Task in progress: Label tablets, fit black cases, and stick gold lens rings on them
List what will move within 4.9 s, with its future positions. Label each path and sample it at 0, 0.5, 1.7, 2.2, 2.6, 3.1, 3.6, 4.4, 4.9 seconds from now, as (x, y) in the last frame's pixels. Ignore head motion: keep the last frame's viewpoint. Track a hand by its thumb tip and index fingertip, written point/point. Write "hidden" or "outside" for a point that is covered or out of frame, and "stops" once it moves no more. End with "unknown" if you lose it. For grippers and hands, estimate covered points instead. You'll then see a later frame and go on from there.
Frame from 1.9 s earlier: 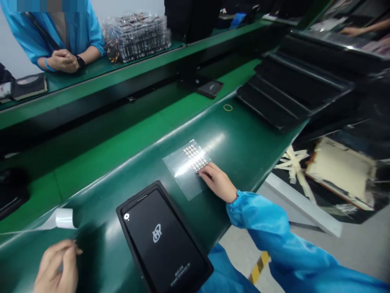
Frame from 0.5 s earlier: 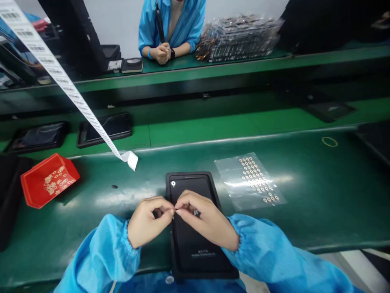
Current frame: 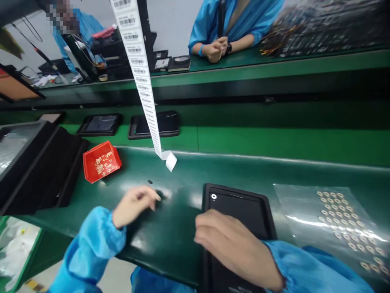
black tablet in black case: (239, 236) (239, 236) (246, 241) (277, 215) (318, 115) outside stops
black tablet in black case: (154, 125) (154, 125) (154, 125) (154, 125) (154, 125) (194, 121) (188, 126) (242, 216) (245, 225)
white barcode label strip: (141, 81) (141, 81) (141, 81) (141, 81) (141, 81) (119, 25) outside (115, 16) (138, 48)
gold lens ring: (217, 207) (216, 194) (212, 195) hidden hidden hidden hidden hidden hidden
left hand: (151, 195)/(150, 199) (188, 194)/(199, 192) (212, 287)/(211, 246) (248, 225)/(230, 203) (192, 165)/(195, 160) (163, 157)/(164, 153) (162, 172)/(154, 158) (169, 184)/(169, 175) (185, 195)/(187, 190)
right hand: (204, 232)/(201, 238) (222, 191)/(221, 195) outside/(283, 262) (307, 252)/(303, 225) (305, 135)/(302, 131) (212, 123)/(216, 126) (208, 118)/(208, 123) (241, 165)/(240, 160) (195, 198)/(192, 199)

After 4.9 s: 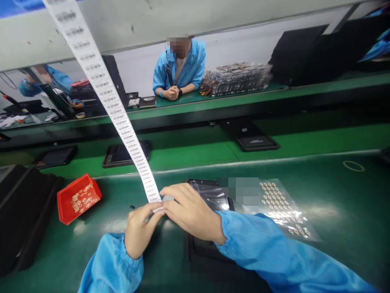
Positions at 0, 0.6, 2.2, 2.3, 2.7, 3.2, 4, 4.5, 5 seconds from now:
black tablet in black case: (213, 228) (213, 228) (221, 230) (212, 234) (207, 239) stops
white barcode label strip: (113, 106) (145, 164) stops
small black pad: (132, 207) (132, 207) hidden hidden (167, 199) hidden hidden hidden (153, 195)
left hand: (161, 209)/(163, 204) (171, 234)/(174, 217) (132, 212)/(134, 202) (131, 210)/(134, 202) (162, 202)/(165, 199) (178, 206)/(184, 201) (184, 204)/(186, 201) (152, 192)/(152, 189) unknown
right hand: (165, 206)/(164, 208) (222, 250)/(223, 255) (242, 238)/(235, 218) (238, 239)/(231, 220) (200, 274)/(192, 235) (208, 278)/(200, 241) (231, 277)/(216, 250) (280, 208)/(276, 208) (257, 207)/(252, 205)

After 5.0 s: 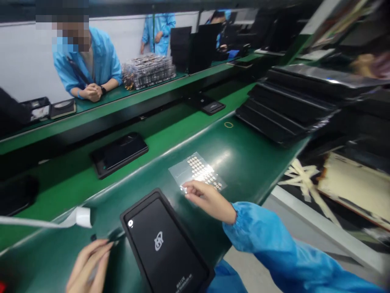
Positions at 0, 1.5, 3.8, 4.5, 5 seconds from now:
black tablet in black case: (119, 155) (119, 155) (156, 128) (147, 217) (147, 217)
black tablet in black case: (15, 195) (15, 195) (69, 178) (69, 182) (89, 177)
white barcode label strip: (40, 223) (40, 223) (40, 223) (40, 223) outside
gold lens ring: (184, 190) (132, 226) hidden hidden hidden
right hand: (187, 193)/(184, 192) (133, 223)/(134, 226) (169, 119)/(171, 126) (93, 175)/(99, 183) (103, 169)/(104, 167)

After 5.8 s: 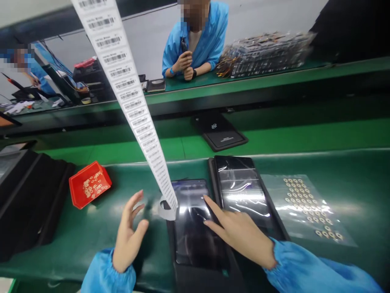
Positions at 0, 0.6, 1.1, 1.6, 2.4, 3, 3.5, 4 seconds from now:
black tablet in black case: (198, 226) (195, 223) (195, 223) (195, 223) (196, 221) (232, 229) (195, 244) (195, 242)
white barcode label strip: (134, 106) (131, 113) (138, 124) (122, 100) stops
left hand: (145, 217)/(138, 197) (162, 215)/(165, 208) (168, 228)/(169, 216) (176, 262)/(185, 252) (157, 245)/(163, 229) (213, 236)/(195, 202) (159, 197)/(162, 190) (172, 202)/(172, 201)
right hand: (210, 217)/(206, 196) (171, 214)/(168, 213) (177, 221)/(179, 224) (209, 255)/(208, 264) (220, 252)/(216, 226) (255, 238)/(237, 210) (221, 243)/(215, 221) (190, 272)/(179, 247)

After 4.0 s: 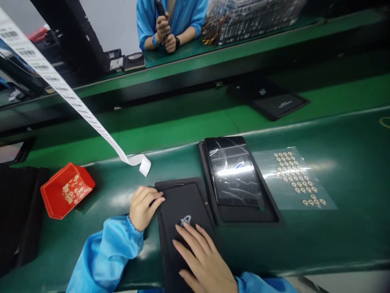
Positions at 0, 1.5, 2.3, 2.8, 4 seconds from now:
gold lens ring: hidden hidden (288, 172) (174, 255) (151, 202)
left hand: (162, 198)/(161, 197) (158, 196)/(157, 195) (131, 195)/(131, 187) (180, 252)/(182, 253) (149, 215)/(157, 207)
right hand: (186, 264)/(173, 243) (297, 196)/(279, 189) (282, 170)/(287, 175) (178, 250)/(178, 259) (161, 196)/(159, 200)

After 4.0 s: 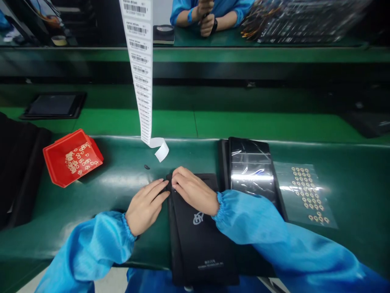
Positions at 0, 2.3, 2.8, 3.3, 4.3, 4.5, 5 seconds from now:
black tablet in black case: (201, 228) (234, 262) (228, 253) (220, 245) (219, 227) (207, 157) (202, 102)
gold lens ring: (174, 187) hidden (191, 212) (191, 212) hidden hidden hidden
left hand: (160, 199)/(170, 193) (194, 214)/(207, 209) (186, 204)/(179, 174) (184, 202)/(184, 179) (188, 198)/(179, 173) (152, 179)/(146, 155) (120, 129)/(122, 126)

